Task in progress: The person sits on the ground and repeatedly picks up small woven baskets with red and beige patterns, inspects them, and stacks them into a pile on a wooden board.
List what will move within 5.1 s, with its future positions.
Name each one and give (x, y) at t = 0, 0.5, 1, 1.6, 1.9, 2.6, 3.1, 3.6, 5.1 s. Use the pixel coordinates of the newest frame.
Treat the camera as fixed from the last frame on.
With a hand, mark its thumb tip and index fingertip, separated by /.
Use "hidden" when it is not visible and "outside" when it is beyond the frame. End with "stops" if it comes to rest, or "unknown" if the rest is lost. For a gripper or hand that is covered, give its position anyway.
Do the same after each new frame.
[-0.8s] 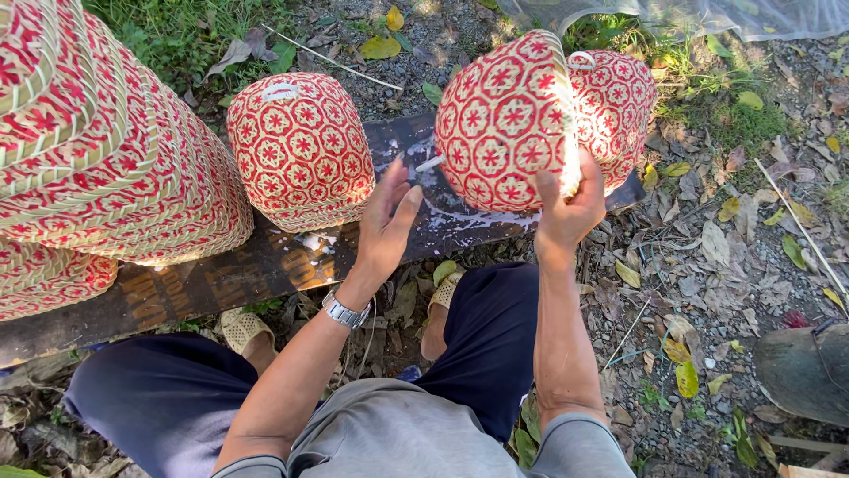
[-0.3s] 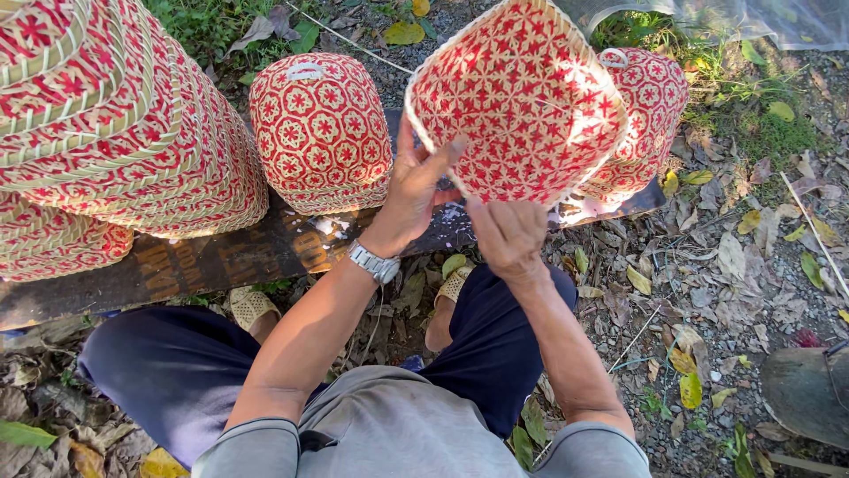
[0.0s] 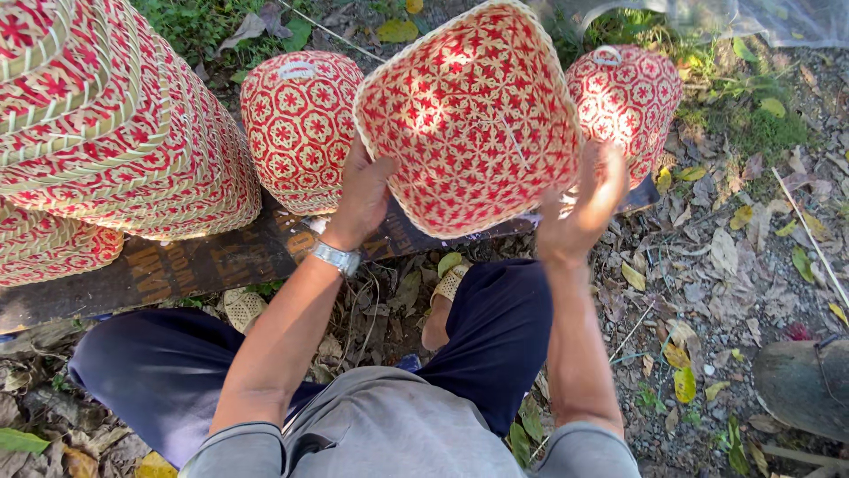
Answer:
red and beige woven basket: (467, 119) (472, 132) (483, 145) (457, 113) (461, 98) (369, 67) (311, 85) (320, 105) (320, 105)
left hand: (398, 161)/(384, 114) (388, 151)/(384, 113) (395, 161)/(376, 112) (369, 142)/(380, 128) (380, 148)/(390, 138) (255, 109)/(293, 89) (294, 142)/(255, 125) (304, 151)/(252, 129) (350, 242)/(315, 207)
right hand: (531, 185)/(573, 156) (545, 169)/(549, 154) (458, 144)/(451, 112) (539, 162)/(522, 146) (546, 154)/(521, 132) outside (314, 11)/(329, 3) (356, 56)/(368, 10) (608, 64)/(613, 45)

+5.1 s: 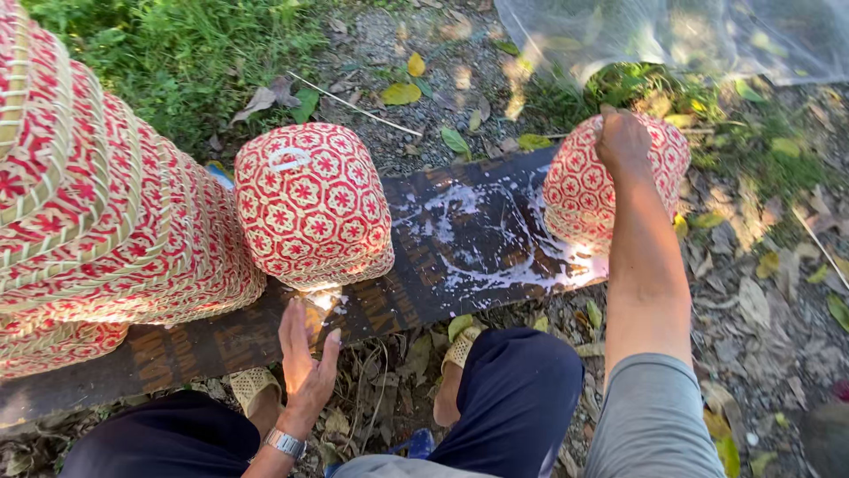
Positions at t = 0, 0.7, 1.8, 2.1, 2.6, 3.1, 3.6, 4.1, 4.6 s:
red and beige woven basket: (610, 173) (511, 177) (513, 216) (497, 216) (470, 227) (465, 250) (471, 256) stops
left hand: (334, 335)/(297, 300) (419, 273)/(397, 230) (374, 210)/(388, 196) (406, 216)/(383, 171) (406, 248)/(417, 206) (410, 242)/(440, 215) (415, 243)/(447, 220) (411, 244)/(446, 218) (418, 247)/(449, 219)
right hand: (600, 129)/(604, 111) (569, 156)/(571, 164) (535, 264)/(547, 239) (461, 310)/(464, 297) (438, 288)/(440, 258) (433, 273)/(431, 238) (428, 271)/(429, 231) (435, 275)/(438, 232) (426, 268)/(441, 223)

